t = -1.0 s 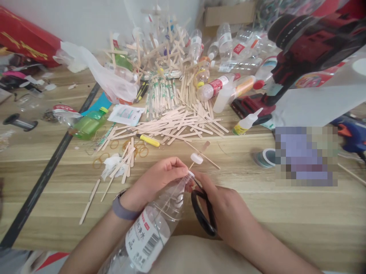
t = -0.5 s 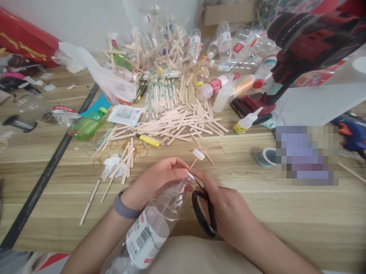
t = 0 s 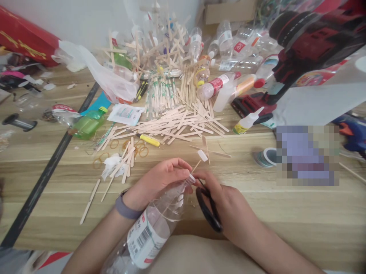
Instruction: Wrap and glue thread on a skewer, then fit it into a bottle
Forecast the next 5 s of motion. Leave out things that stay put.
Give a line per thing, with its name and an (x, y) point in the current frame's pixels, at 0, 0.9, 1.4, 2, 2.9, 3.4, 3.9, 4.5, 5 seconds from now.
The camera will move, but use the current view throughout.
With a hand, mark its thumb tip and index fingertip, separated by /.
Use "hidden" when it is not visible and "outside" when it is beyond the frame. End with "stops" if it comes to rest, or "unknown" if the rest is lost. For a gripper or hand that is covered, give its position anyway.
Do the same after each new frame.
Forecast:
clear plastic bottle with white label: (150, 231) (154, 231) (148, 236) (143, 238) (139, 244) (138, 225) (153, 212) (150, 214) (145, 215)
black scissors: (207, 204) (202, 210) (206, 200) (212, 171) (213, 153) (206, 141) (200, 159) stops
white bottle cap: (202, 155) (207, 155) (212, 157) (212, 150) (214, 128) (216, 120) (216, 107) (220, 103) (211, 110)
white plastic bottle-neck ring: (192, 178) (195, 178) (196, 170) (191, 167) hidden hidden hidden hidden hidden
rubber band strand: hidden (174, 200) (171, 201) (171, 192) (193, 167) (185, 151) (185, 150) (185, 149) hidden
left hand: (194, 171)/(191, 171) (198, 174)/(194, 174) (197, 172)/(197, 172) (191, 168)/(187, 176) (194, 178)/(193, 197) (181, 162)/(179, 171) (193, 150)/(194, 157) (184, 151)/(185, 160) (171, 151)/(172, 156)
right hand: (203, 192)/(193, 180) (206, 184)/(200, 188) (208, 177)/(204, 178) (206, 165)/(201, 164) (216, 144)/(208, 141) (218, 132)/(202, 122) (210, 147)/(193, 135) (198, 144)/(189, 148) (203, 138)/(193, 142)

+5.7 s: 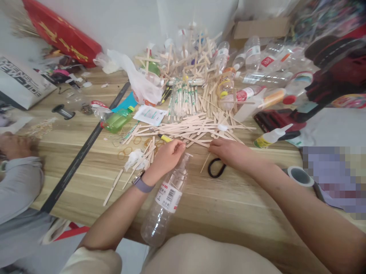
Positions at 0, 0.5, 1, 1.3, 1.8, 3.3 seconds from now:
clear plastic bottle with white label: (166, 200) (166, 200) (166, 200) (166, 200) (166, 202) (182, 194)
white bottle cap: (222, 128) (231, 111) (225, 113) (230, 114) (225, 120) (228, 127)
left hand: (184, 146)/(186, 148) (197, 151)/(196, 159) (190, 106)/(189, 126) (203, 110)/(202, 122) (207, 134)/(211, 143) (208, 135)/(206, 139)
right hand: (217, 152)/(209, 155) (227, 128)/(215, 129) (221, 139)/(208, 139) (225, 140)/(212, 140) (220, 143)/(208, 142) (188, 164)/(198, 176)

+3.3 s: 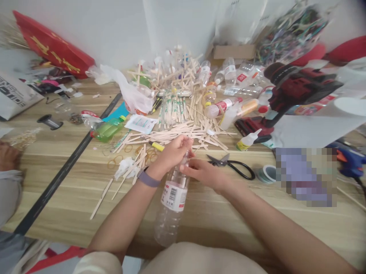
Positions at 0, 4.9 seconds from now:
clear plastic bottle with white label: (173, 199) (160, 197)
left hand: (193, 140)/(193, 144) (153, 167)/(181, 164)

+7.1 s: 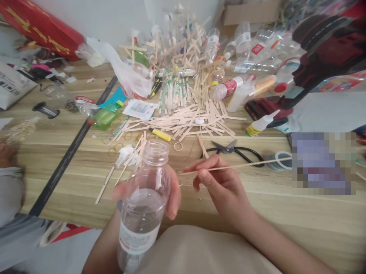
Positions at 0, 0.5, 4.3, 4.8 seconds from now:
clear plastic bottle with white label: (143, 209) hidden (143, 230) (140, 224)
long bamboo skewer: (237, 166) (232, 164) (239, 127) (249, 155)
rubber band strand: (186, 184) (187, 187) hidden (180, 193)
right hand: (199, 171)/(200, 175) (200, 171)/(200, 178) (174, 179)/(185, 188) (198, 178)/(199, 182)

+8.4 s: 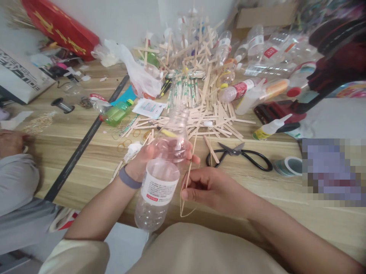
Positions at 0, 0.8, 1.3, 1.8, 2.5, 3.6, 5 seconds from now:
clear plastic bottle with white label: hidden (159, 185) (159, 187) (154, 184) (123, 212) (158, 207) (158, 207)
long bamboo skewer: (189, 169) (186, 174) (200, 160) (208, 170) (198, 151) (193, 166) (190, 174)
rubber band strand: (188, 212) hidden hidden (199, 158) hidden (179, 183) hidden
right hand: (178, 196)/(190, 202) (202, 173)/(188, 178) (192, 177)/(193, 185) (200, 184)/(204, 193) (200, 148)/(197, 151) (198, 158)/(198, 158) (198, 161)/(204, 167)

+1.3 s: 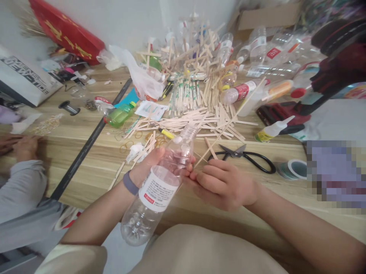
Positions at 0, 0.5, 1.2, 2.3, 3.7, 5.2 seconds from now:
clear plastic bottle with white label: (158, 188) (154, 185) (123, 211) (158, 208) (158, 208) (177, 203)
long bamboo skewer: (199, 161) (207, 172) (198, 152) (193, 168) (190, 175) (188, 181)
rubber band strand: hidden (198, 160) hidden (179, 185) hidden hidden
left hand: (160, 145)/(191, 160) (159, 153)/(187, 161) (138, 198)/(160, 193) (174, 166)/(185, 188) (176, 165)/(184, 183) (166, 188)/(167, 195)
right hand: (191, 178)/(193, 187) (198, 185)/(203, 195) (200, 149)/(198, 153) (199, 160)/(199, 160) (198, 163)/(204, 168) (198, 167)/(197, 175)

